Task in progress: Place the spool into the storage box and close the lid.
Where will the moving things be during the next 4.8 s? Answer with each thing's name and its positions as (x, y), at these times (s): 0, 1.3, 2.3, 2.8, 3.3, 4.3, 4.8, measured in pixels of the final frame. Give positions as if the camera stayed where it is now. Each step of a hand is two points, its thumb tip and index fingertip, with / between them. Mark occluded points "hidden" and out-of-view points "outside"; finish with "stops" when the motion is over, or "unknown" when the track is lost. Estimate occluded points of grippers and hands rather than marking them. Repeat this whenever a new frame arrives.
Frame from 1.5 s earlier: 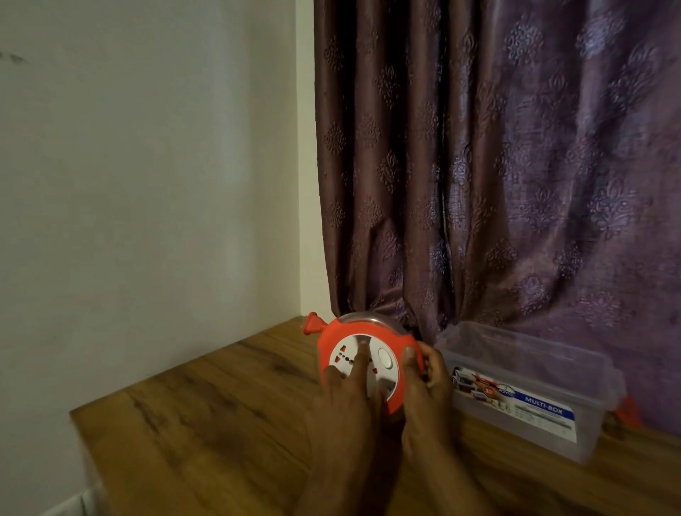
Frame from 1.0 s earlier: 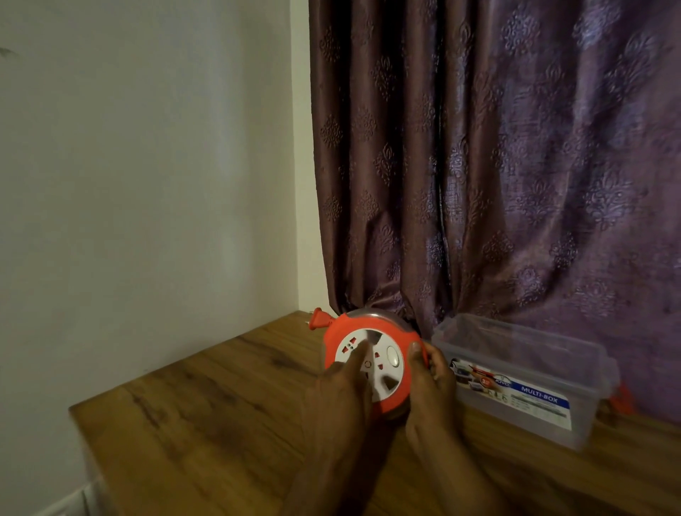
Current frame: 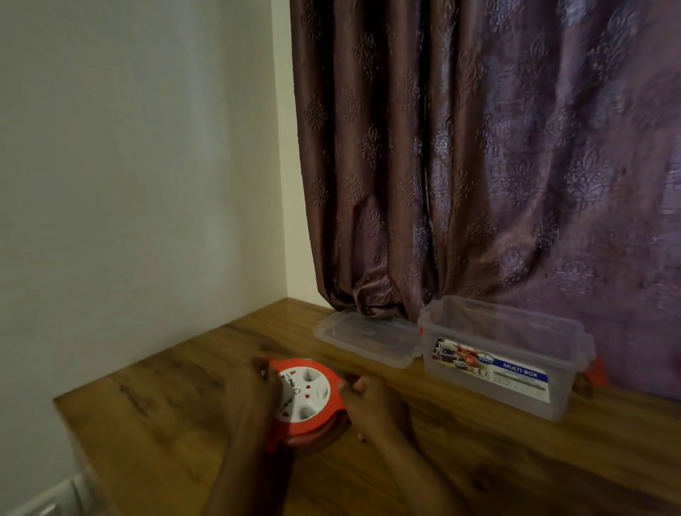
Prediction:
red and white extension cord spool: (300, 397) (298, 405) (298, 405) (291, 405) (286, 404) (437, 351) (453, 404)
clear storage box with red handles: (503, 357) (502, 400) (436, 461) (431, 464) stops
left hand: (271, 367)/(267, 359) (409, 371)/(427, 356) (367, 325)/(380, 315) unknown
right hand: (339, 376)/(345, 399) (459, 387)/(450, 363) (336, 414)/(345, 370) (235, 398)/(287, 363) (269, 414)/(322, 385) (463, 339)/(466, 321) (442, 325)/(455, 335)

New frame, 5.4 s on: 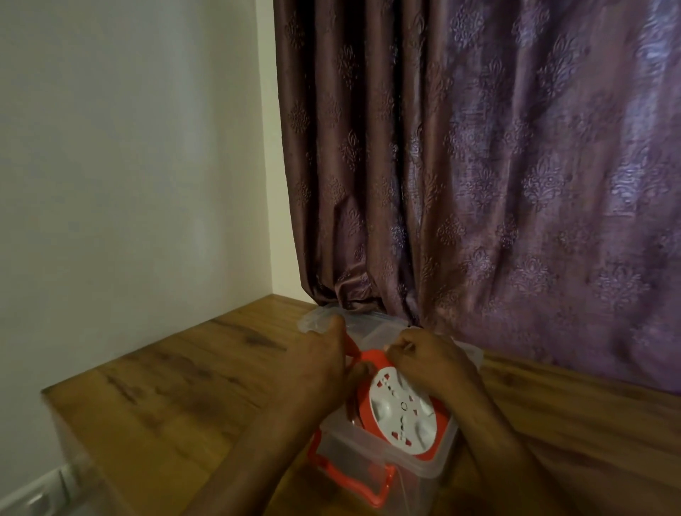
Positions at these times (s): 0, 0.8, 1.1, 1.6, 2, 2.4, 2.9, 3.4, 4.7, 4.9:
red and white extension cord spool: (400, 407) (391, 405) (389, 403) (372, 377) (372, 364) (373, 376) (374, 393) (382, 398) stops
clear storage box with red handles: (392, 428) (392, 428) (392, 428) (384, 411) (379, 408) (379, 408) (379, 408) (370, 402) (380, 409) (378, 410)
clear plastic box lid: (353, 323) (353, 323) (353, 323) (353, 323) (353, 323) (353, 323) (353, 323) (353, 323) (339, 319) (327, 307)
left hand: (371, 354)/(349, 330) (356, 324)/(364, 313) (385, 317)/(388, 306) (387, 295)/(391, 292) (396, 275)/(388, 290) (430, 328)/(425, 326) (411, 349)/(430, 352) (345, 342)/(351, 331) (345, 346)/(347, 332) (322, 315)/(325, 308)
right hand: (389, 342)/(396, 358) (383, 337)/(397, 361) (381, 342)/(388, 341) (377, 323)/(393, 322) (429, 296)/(427, 301) (441, 292)/(446, 285) (443, 295)/(433, 289) (444, 333)/(438, 313) (451, 341)/(440, 336) (452, 336)/(446, 328)

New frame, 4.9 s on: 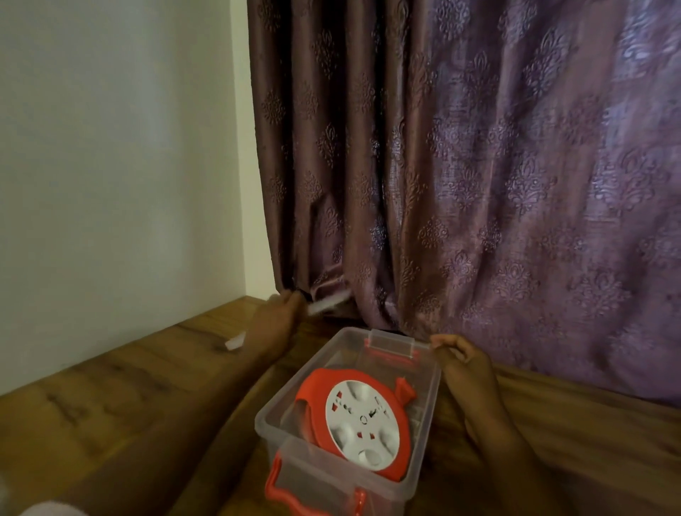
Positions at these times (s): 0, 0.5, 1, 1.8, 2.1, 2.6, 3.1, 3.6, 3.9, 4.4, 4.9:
clear storage box with red handles: (353, 429) (353, 448) stops
clear plastic box lid: (300, 314) (327, 245) (364, 386) (361, 402) (359, 404) (363, 422) (360, 422) (349, 415) stops
left hand: (296, 322)/(299, 314) (272, 162)/(284, 184) (341, 314)/(332, 333) (333, 342)/(333, 335) (327, 341)/(328, 338) (354, 495)/(378, 420) outside/(376, 429) outside/(370, 428) (347, 515)/(369, 427) (332, 475)/(359, 426) (330, 439)/(353, 431)
right hand: (433, 346)/(427, 337) (436, 277)/(427, 265) (432, 324)/(434, 326) (435, 343)/(429, 343) (429, 344)/(427, 347) (424, 345)/(426, 350) (426, 349)/(422, 352) (384, 338)/(384, 322) (380, 326)/(376, 329) stops

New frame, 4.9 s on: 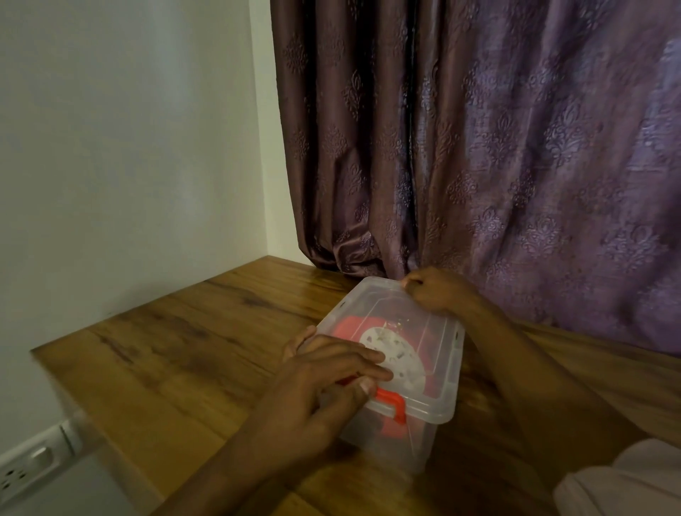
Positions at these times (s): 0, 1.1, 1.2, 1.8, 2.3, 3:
red and white extension cord spool: (388, 360) (388, 360) (388, 360) (375, 339) (395, 305) (379, 277)
clear storage box with red handles: (387, 382) (385, 380) (386, 380) (386, 354) (409, 319) (397, 287)
clear plastic box lid: (390, 340) (390, 336) (391, 337) (389, 316) (407, 286) (395, 265)
left hand: (370, 369)/(389, 365) (345, 358)/(366, 364) (346, 357)/(365, 362) (327, 325)/(329, 317) (339, 263)/(333, 265) (339, 246)/(326, 254)
right hand: (404, 281)/(399, 284) (390, 277)/(413, 299) (390, 277)/(413, 296) (426, 274)/(430, 280) (479, 286)/(499, 283) (420, 266)/(450, 261)

